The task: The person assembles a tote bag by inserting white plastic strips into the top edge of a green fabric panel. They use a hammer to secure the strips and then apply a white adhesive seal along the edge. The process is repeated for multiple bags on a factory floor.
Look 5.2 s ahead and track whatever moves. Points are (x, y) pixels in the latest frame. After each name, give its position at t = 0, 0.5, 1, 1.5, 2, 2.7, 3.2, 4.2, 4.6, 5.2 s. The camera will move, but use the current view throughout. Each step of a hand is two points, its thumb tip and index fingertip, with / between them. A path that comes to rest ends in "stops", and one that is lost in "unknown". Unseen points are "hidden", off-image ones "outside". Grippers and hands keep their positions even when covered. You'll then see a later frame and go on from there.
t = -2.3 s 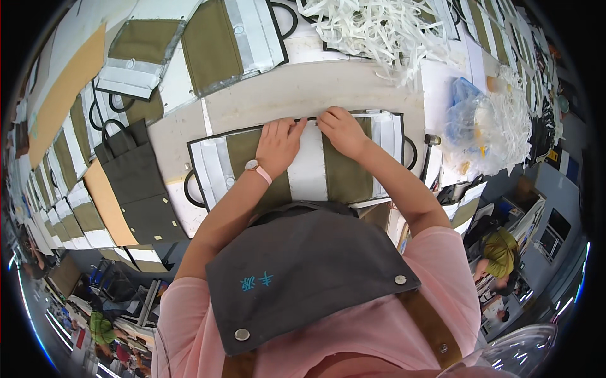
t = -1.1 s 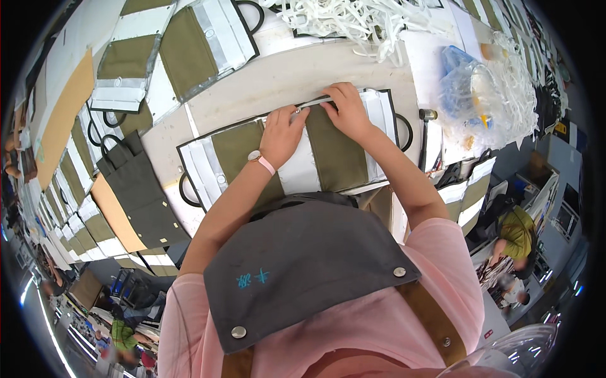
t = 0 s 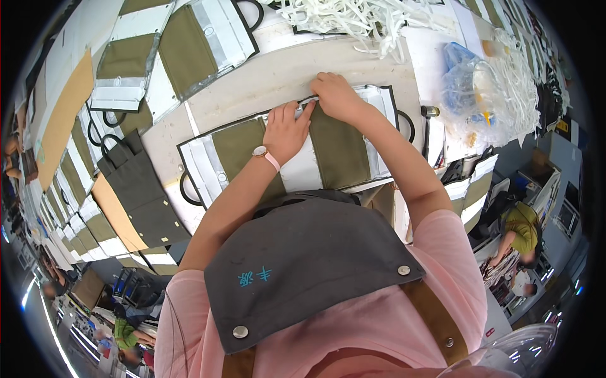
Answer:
left hand: (306, 123)/(313, 101) (296, 118)/(304, 100) (303, 125)/(310, 104) (303, 124)/(310, 101) (317, 128)/(317, 102) (322, 123)/(326, 100) (321, 122)/(325, 99) (333, 121)/(339, 98) (334, 121)/(334, 97) (339, 121)/(348, 99)
right hand: (321, 97)/(316, 93) (323, 107)/(320, 104) (327, 113)/(318, 101) (336, 100)/(328, 94) (333, 106)/(330, 102) (344, 94)/(339, 90) (348, 107)/(342, 101) (351, 96)/(349, 92) (356, 106)/(348, 97) (357, 92)/(354, 89)

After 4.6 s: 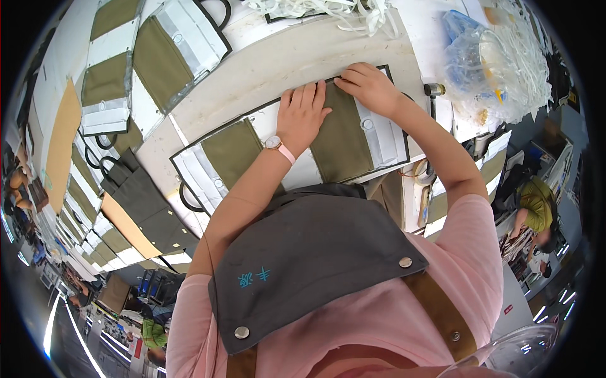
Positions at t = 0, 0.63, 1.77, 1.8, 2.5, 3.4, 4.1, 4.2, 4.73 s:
small hammer with black handle: (433, 110) (433, 110) (433, 110) (433, 110) (433, 110) (433, 110) (433, 110) (433, 110) (397, 89)
left hand: (327, 110)/(324, 84) (333, 108)/(340, 85) (336, 106)/(344, 81) (336, 105)/(344, 81) (345, 106)/(352, 81) (344, 106)/(351, 80) (339, 107)/(339, 81) (339, 109)/(339, 84) (309, 129)/(310, 103)
right hand: (350, 90)/(339, 82) (349, 75)/(345, 72) (365, 83)/(358, 74) (365, 83)/(358, 74) (371, 85)/(360, 75) (362, 97)/(363, 79) (392, 98)/(399, 83) (423, 116)/(434, 107) (399, 93)/(403, 100)

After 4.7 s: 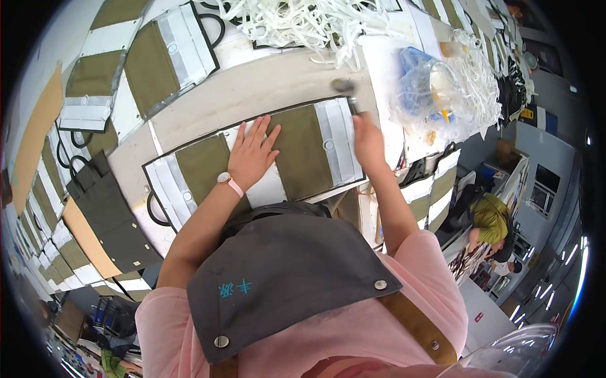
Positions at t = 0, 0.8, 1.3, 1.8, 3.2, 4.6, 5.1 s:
small hammer with black handle: (356, 113) (338, 93) (300, 110) (245, 139) (198, 156) (377, 141) (377, 141)
left hand: (275, 150)/(278, 126) (256, 166)/(257, 143) (258, 168)/(257, 143) (224, 171)/(214, 149) (183, 182)/(172, 169) (203, 172)/(199, 154) (205, 168)/(192, 150)
right hand: (358, 118)/(360, 124) (335, 102)/(340, 120) (299, 115)/(310, 124) (248, 141)/(263, 144) (206, 158)/(226, 155) (402, 147)/(406, 146) (343, 174)/(335, 169)

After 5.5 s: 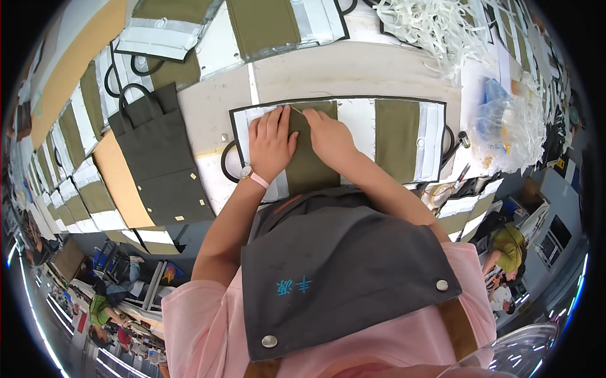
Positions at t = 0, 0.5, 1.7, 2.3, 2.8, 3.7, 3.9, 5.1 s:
white-handled awl with orange cord: (315, 124) (314, 120) (314, 116) (310, 118) (311, 115) (305, 104) (305, 102) (303, 109)
left hand: (294, 134)/(287, 107) (294, 133)/(286, 107) (272, 103)/(270, 100) (288, 135)/(291, 116) (290, 134)/(291, 115) (295, 135)/(292, 115) (293, 134)/(292, 114) (282, 128)/(284, 116)
right hand: (313, 130)/(309, 115) (305, 127)/(305, 113) (305, 114)/(307, 111) (300, 118)/(301, 109) (299, 111)/(302, 110) (295, 105)/(293, 99) (296, 103)/(294, 97) (293, 107)/(288, 99)

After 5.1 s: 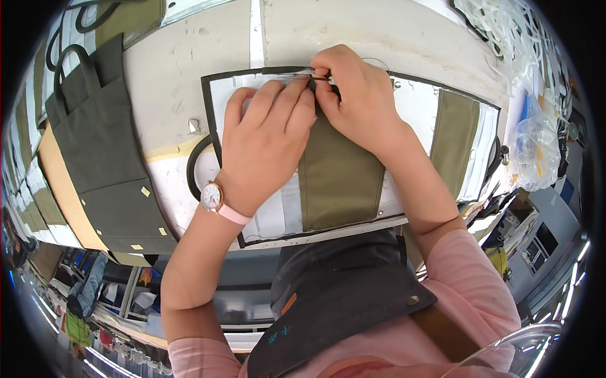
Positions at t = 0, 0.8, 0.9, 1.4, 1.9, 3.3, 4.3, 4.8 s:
white-handled awl with orange cord: (341, 83) (347, 112) (346, 110) (365, 124) (413, 84) (374, 47) (366, 127) (377, 108)
green and white tote bag panel: (402, 151) (402, 151) (402, 151) (404, 149) (408, 147) (412, 143) (411, 137) (407, 137)
left hand: (299, 112)/(306, 92) (295, 105)/(306, 72) (294, 103)/(308, 70) (289, 106)/(307, 74) (301, 66)/(301, 56) (295, 62)/(295, 60) (296, 119)/(309, 92) (301, 118)/(314, 88)
right hand: (321, 79)/(318, 62) (338, 115)/(332, 83) (336, 113)/(333, 94) (342, 84)/(330, 81) (407, 67)/(365, 46) (368, 2)/(339, 56) (329, 100)/(330, 101) (338, 90)/(331, 92)

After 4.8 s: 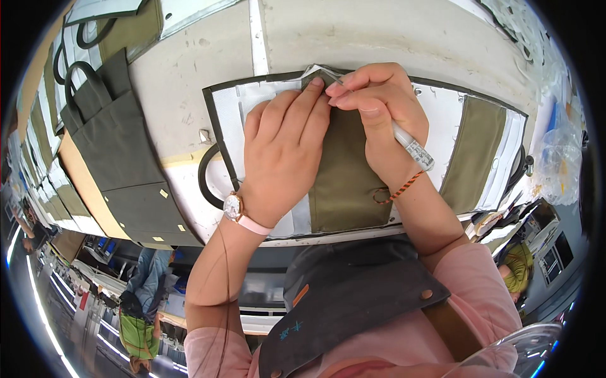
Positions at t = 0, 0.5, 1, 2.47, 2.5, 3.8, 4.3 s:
white-handled awl with orange cord: (386, 122) (400, 116) (391, 118) (384, 126) (384, 126) (370, 174) (370, 174)
green and white tote bag panel: (419, 154) (428, 157) (425, 154) (429, 155) (429, 155) (428, 165) (423, 164)
left hand: (312, 124)/(324, 94) (306, 81)/(307, 72) (301, 83)/(311, 74) (296, 114)/(304, 82) (296, 114)/(304, 82) (295, 115)/(315, 81) (299, 113)/(318, 78)
right hand: (345, 101)/(340, 101) (412, 92)/(360, 102) (358, 85)/(349, 94) (346, 96)/(343, 102) (346, 97)/(343, 102) (383, 139)/(382, 117) (335, 78)/(335, 69)

